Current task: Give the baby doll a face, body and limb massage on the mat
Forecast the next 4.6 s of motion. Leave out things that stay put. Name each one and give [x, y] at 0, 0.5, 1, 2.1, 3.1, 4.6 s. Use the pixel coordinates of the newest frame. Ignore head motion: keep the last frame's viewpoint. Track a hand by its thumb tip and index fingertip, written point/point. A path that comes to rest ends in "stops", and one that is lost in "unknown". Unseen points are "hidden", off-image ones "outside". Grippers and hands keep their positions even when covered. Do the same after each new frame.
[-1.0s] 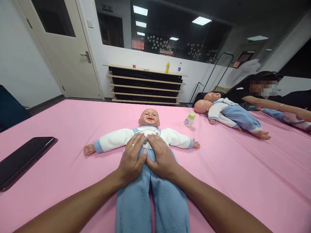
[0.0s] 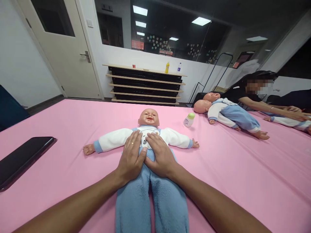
left hand: [145, 149]/[144, 134] [149, 154]/[156, 144] [142, 145]/[142, 133] [143, 145]/[142, 132] [141, 144]/[143, 134] [146, 152]/[148, 136]
right hand: [146, 156]/[146, 137] [148, 154]/[156, 133] [144, 160]/[143, 143] [144, 159]/[142, 141] [144, 160]/[142, 143] [148, 155]/[150, 136]

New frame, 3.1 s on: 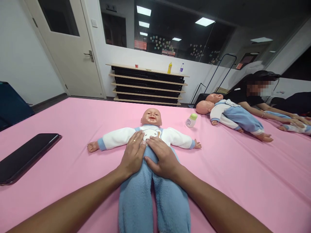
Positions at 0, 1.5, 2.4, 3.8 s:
left hand: [144, 143]/[146, 133] [149, 151]/[151, 135] [149, 144]/[149, 132] unknown
right hand: [147, 158]/[146, 142] [151, 154]/[153, 135] [147, 153]/[151, 131] [201, 144]/[197, 137]

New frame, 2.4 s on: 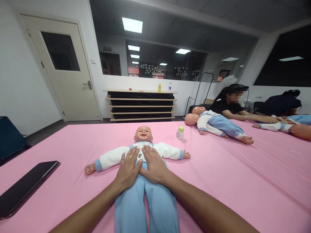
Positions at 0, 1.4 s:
right hand: [139, 167]/[142, 147] [187, 154]/[184, 147]

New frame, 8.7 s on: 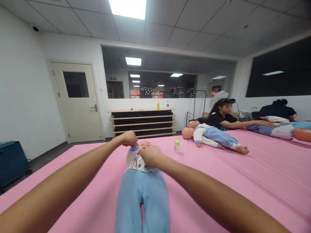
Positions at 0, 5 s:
left hand: [136, 144]/[132, 145] [103, 179]/[103, 176]

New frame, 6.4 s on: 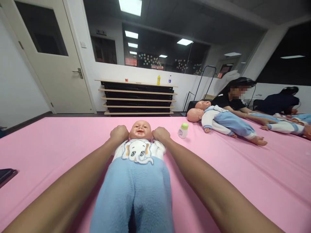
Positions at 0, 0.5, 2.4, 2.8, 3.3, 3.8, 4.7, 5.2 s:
baby doll in blue and white outfit: [138, 172] [136, 175] [134, 177] [136, 179] [136, 187] [135, 183] [136, 174] [136, 185]
left hand: [127, 138]/[125, 134] [103, 132]/[96, 137] [125, 136]/[120, 136] [104, 128]/[100, 131] [88, 209]/[84, 209] [98, 137]/[93, 140] [120, 135]/[118, 136] [89, 156]/[87, 157]

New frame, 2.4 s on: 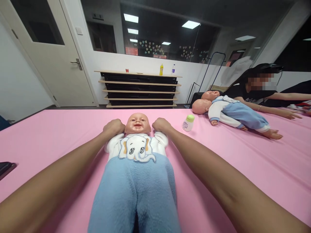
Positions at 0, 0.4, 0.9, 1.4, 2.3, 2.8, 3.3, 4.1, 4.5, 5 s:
baby doll in blue and white outfit: [137, 170] [137, 174] [138, 183] [136, 179] [138, 167] [137, 182] [135, 192] [140, 165] [141, 165] [135, 183]
left hand: [126, 129]/[121, 129] [100, 120]/[97, 124] [85, 206]/[82, 205] [93, 129]/[89, 133] [120, 127]/[119, 129] [82, 151]/[82, 151] [72, 205]/[72, 211] [124, 128]/[122, 125] [119, 123]/[118, 125] [84, 152]/[81, 152]

